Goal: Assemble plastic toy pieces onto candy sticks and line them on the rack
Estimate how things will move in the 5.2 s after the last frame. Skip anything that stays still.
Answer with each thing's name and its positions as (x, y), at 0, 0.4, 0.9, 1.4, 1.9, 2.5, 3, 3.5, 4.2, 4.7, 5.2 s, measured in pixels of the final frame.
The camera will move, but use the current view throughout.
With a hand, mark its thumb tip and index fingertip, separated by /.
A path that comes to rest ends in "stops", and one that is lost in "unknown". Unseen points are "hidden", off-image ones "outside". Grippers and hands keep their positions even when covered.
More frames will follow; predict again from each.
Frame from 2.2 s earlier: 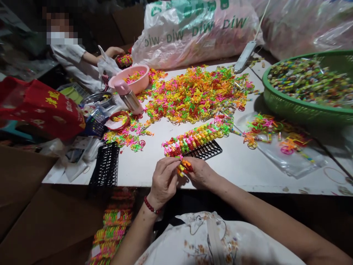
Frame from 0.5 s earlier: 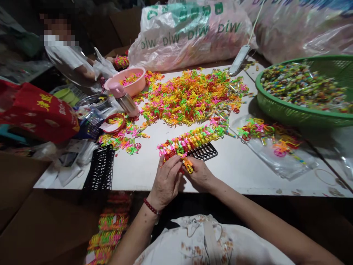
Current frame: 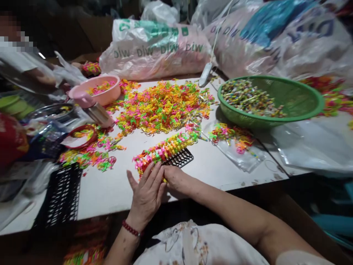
green and pink toy on candy stick: (215, 135) (220, 137) (208, 148) (165, 174) (169, 175) hidden hidden hidden hidden hidden hidden
pink and yellow toy on candy stick: hidden hidden hidden hidden hidden hidden (216, 137) (179, 171) (170, 178) (167, 177) hidden
left hand: (164, 181)/(167, 167) (163, 181)/(168, 168) (161, 179)/(166, 165) (160, 180)/(160, 162) (167, 179)/(169, 164) (169, 180)/(170, 167) (167, 183)/(165, 166) (158, 183)/(161, 165) (163, 184)/(169, 168) (167, 180)/(166, 164) (168, 184)/(172, 171)
right hand: (161, 181)/(156, 177) (217, 143)/(217, 143) (204, 151)/(203, 150) (162, 176)/(163, 178) (165, 179)/(160, 175) (236, 139)/(236, 138) (217, 142)/(214, 141) (169, 174)/(170, 173) (168, 176)/(162, 177) (162, 177)/(159, 176) (190, 165)/(194, 163)

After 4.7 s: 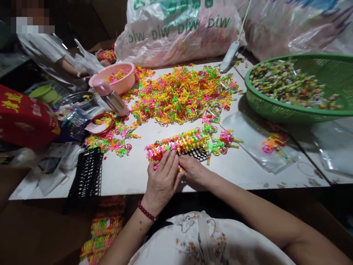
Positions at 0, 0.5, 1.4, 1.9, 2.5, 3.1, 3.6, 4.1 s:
green and yellow toy on candy stick: (216, 147) (215, 146) (189, 162) (182, 163) (197, 176) (183, 166) (183, 174) (182, 172)
left hand: (181, 172)/(181, 157) (182, 176)/(187, 163) (171, 175)/(179, 158) (172, 174)/(179, 160) (171, 175)/(179, 160) (171, 174)/(180, 159) (176, 174)/(183, 158) (182, 177)/(184, 159)
right hand: (175, 168)/(172, 167) (205, 159)/(210, 158) (190, 169)/(192, 171) (184, 168)/(184, 169) (187, 180)/(187, 178) (179, 169)/(178, 170) (180, 171)/(178, 173) (180, 171)/(174, 168)

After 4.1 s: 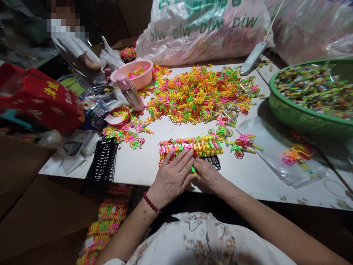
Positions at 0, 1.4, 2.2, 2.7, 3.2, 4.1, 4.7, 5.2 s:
green and yellow toy on candy stick: (194, 171) (191, 168) (188, 164) (196, 169) hidden hidden hidden hidden
green toy with red wheels on candy stick: (238, 149) (238, 149) (238, 149) (238, 149) (237, 147) (201, 168) (202, 170) hidden
pink toy on candy stick: (246, 141) (246, 141) (246, 141) (246, 141) (246, 141) (246, 141) (246, 141) (253, 141)
left hand: (194, 175)/(197, 159) (164, 162)/(158, 146) (154, 148)/(164, 138) (151, 160)/(152, 148) (197, 174)/(204, 165) (195, 174)/(202, 167) (200, 178)/(208, 160) (201, 180)/(210, 165)
right hand: (190, 170)/(185, 167) (192, 170)/(187, 171) (192, 169)/(186, 165) (220, 167)/(212, 161) (248, 152)/(246, 153) (195, 169)/(193, 166) (198, 169)/(191, 166) (263, 146)/(262, 147)

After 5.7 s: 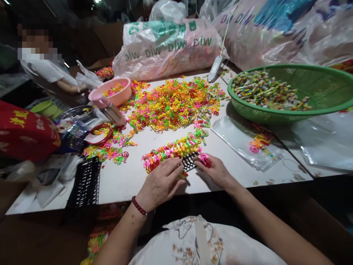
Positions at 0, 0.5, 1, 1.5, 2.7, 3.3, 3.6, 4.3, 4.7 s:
pink toy on candy stick: (204, 159) (187, 167) (189, 170) hidden hidden hidden hidden hidden hidden
orange toy with pink wheels on candy stick: (257, 145) (257, 145) (257, 145) (259, 143) (191, 164) (191, 169) hidden hidden hidden
pink and orange toy on candy stick: hidden hidden hidden hidden (262, 132) (262, 132) (262, 132) (264, 135) (237, 143)
left hand: (182, 182)/(186, 167) (182, 182)/(186, 165) (188, 184)/(190, 161) (185, 183)/(192, 165) (186, 183)/(190, 161) (192, 177)/(196, 157) (190, 176)/(193, 157) (188, 180)/(194, 160) (187, 178)/(191, 158)
right hand: (197, 161)/(196, 160) (184, 171)/(182, 170) (186, 172)/(180, 169) (264, 149)/(264, 151) (188, 167)/(184, 168) (189, 167)/(183, 166) (195, 162)/(190, 161) (277, 139)/(272, 140) (242, 151)/(238, 149)

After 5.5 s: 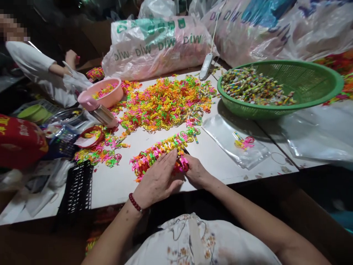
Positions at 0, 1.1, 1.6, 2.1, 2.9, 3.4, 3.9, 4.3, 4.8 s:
bright green toy on candy stick: (192, 132) (194, 132) (189, 161) (186, 163) (184, 164) (186, 165) hidden hidden hidden
pink and yellow bicycle toy on candy stick: (244, 143) (244, 143) (244, 143) (244, 143) (244, 143) (244, 143) (241, 145) (222, 145) (191, 162)
left hand: (180, 181)/(179, 153) (184, 182)/(185, 159) (183, 183)/(182, 158) (183, 183)/(183, 155) (186, 177)/(185, 152) (187, 174)/(189, 154) (186, 174)/(189, 157) (184, 173)/(186, 154) (183, 174)/(185, 150)
right hand: (180, 165)/(178, 165) (200, 137)/(198, 135) (184, 163)/(182, 160) (185, 165)/(179, 164) (185, 163)/(180, 166) (192, 165)/(186, 162) (248, 142)/(237, 141) (227, 147)/(223, 147) (187, 163)/(187, 164)

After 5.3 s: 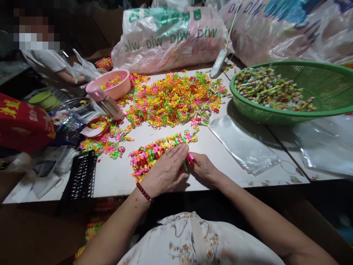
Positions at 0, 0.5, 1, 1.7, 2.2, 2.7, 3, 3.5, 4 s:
pink bicycle toy with yellow-green wheels: (190, 136) (190, 136) (195, 132) (197, 142) (193, 155) (194, 153) (199, 146) (193, 160) (195, 163)
left hand: (186, 173)/(190, 148) (189, 175)/(192, 153) (175, 158)/(177, 138) (187, 169)/(190, 150) (187, 172)/(190, 150) (186, 172)/(192, 153) (185, 173)/(191, 151) (185, 173)/(191, 150) (194, 175)/(198, 153)
right hand: (187, 162)/(187, 166) (187, 161)/(185, 162) (196, 134)/(194, 134) (203, 147)/(199, 145) (194, 158)/(191, 157) (191, 159)/(191, 158) (195, 158)/(196, 156) (189, 160)/(188, 161) (188, 160)/(183, 158)

